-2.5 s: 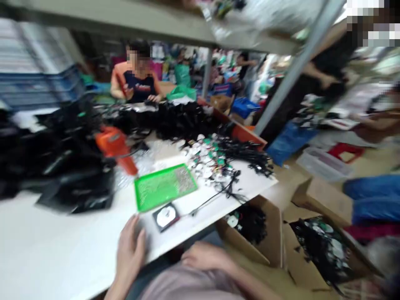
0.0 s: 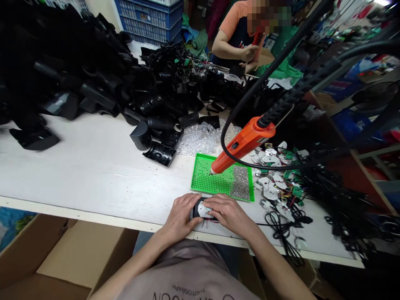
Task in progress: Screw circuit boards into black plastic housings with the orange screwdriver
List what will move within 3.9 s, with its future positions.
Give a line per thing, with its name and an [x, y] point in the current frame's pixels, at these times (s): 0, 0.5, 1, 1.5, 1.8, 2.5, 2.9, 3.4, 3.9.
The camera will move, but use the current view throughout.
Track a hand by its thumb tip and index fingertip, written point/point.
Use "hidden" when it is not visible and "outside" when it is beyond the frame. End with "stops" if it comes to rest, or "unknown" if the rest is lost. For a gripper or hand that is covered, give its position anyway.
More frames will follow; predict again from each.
orange electric screwdriver: [244, 143] [244, 143] [244, 143] [241, 131] [291, 161] [263, 152] [251, 154] [253, 154] [258, 152]
right hand: [209, 211]/[201, 205] [217, 207]/[207, 196] [206, 153]/[231, 122] [204, 156]/[213, 137] [252, 171]/[255, 151] [249, 161]/[240, 148] [238, 163]/[231, 153] [239, 164]/[232, 155] [246, 163]/[235, 152]

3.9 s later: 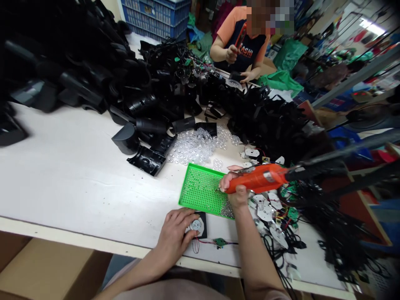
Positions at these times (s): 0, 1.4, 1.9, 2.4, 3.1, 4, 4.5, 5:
orange electric screwdriver: [258, 179] hidden hidden [240, 287] [347, 288] [269, 231] [248, 220] [245, 239]
black housing with wired circuit board: [196, 226] hidden hidden [190, 243] [191, 232] [198, 226] stops

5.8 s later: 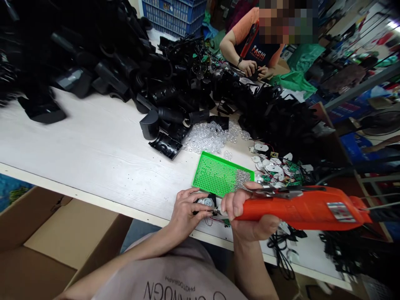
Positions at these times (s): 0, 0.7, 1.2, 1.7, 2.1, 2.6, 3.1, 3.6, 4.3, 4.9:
orange electric screwdriver: [297, 208] [300, 210] [263, 204] [257, 176] [253, 157] [247, 159] [246, 160] [260, 195] [267, 196] [267, 203]
left hand: [210, 212]/[213, 209] [203, 208]/[203, 192] [201, 207]/[203, 193] [201, 207]/[204, 193] [198, 207]/[198, 192] [198, 206]/[200, 191] [198, 206]/[200, 191] [200, 207]/[201, 192] [204, 211]/[202, 202] [201, 210]/[202, 205]
right hand: [278, 218]/[250, 187] [279, 219]/[256, 187] [238, 209]/[225, 193] unknown

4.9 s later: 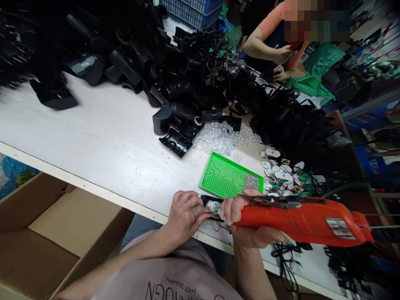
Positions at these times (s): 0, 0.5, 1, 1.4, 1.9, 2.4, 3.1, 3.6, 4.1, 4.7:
orange electric screwdriver: [300, 220] [272, 205] [265, 216] [252, 158] [240, 163] [279, 212] [263, 218] [266, 216] [291, 176] [291, 176]
left hand: [210, 213]/[211, 207] [206, 211]/[210, 195] [205, 211]/[210, 196] [206, 211]/[209, 195] [206, 211]/[210, 195] [206, 211]/[210, 196] [206, 211]/[210, 195] [206, 212]/[211, 196] [207, 215]/[209, 191] [208, 217]/[211, 196]
right hand: [294, 244]/[250, 193] [255, 219]/[235, 187] [236, 222]/[220, 208] [235, 168]/[220, 160] [220, 170]/[214, 158] [261, 230]/[240, 194] [244, 227]/[232, 194] [236, 226]/[225, 213] [261, 208]/[251, 194] [215, 210]/[213, 203]

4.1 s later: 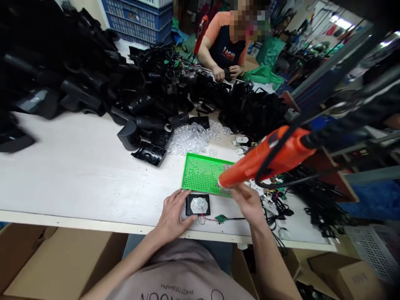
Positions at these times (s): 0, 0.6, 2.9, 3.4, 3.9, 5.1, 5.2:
right hand: [229, 192]/[222, 183] [198, 207]/[196, 201] [182, 259]/[170, 248] unknown

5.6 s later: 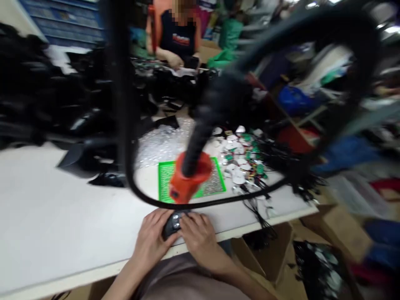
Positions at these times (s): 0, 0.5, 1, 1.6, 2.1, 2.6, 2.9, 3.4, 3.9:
black plastic housing: [175, 223] [180, 213] [179, 213] [179, 213] [179, 213] [179, 213] [179, 213] [179, 217] [179, 221]
white circuit board with power cord: hidden [262, 244] [259, 243] [397, 270] [367, 219] [222, 214] [230, 223] [202, 220] [190, 222]
left hand: [179, 230]/[175, 210] [218, 229]/[228, 223] [257, 202]/[256, 203] [278, 181]/[275, 186] [270, 185]/[272, 176] [228, 211]/[226, 212] [233, 226]/[241, 211] [206, 217]/[207, 207] [181, 238]/[171, 211]
right hand: [182, 234]/[178, 224] [257, 237]/[252, 233] [267, 239]/[258, 236] [391, 242]/[364, 245] [372, 194]/[340, 191] [236, 208]/[228, 205] [244, 241]/[240, 202] [210, 231]/[206, 233] [199, 231]/[193, 229]

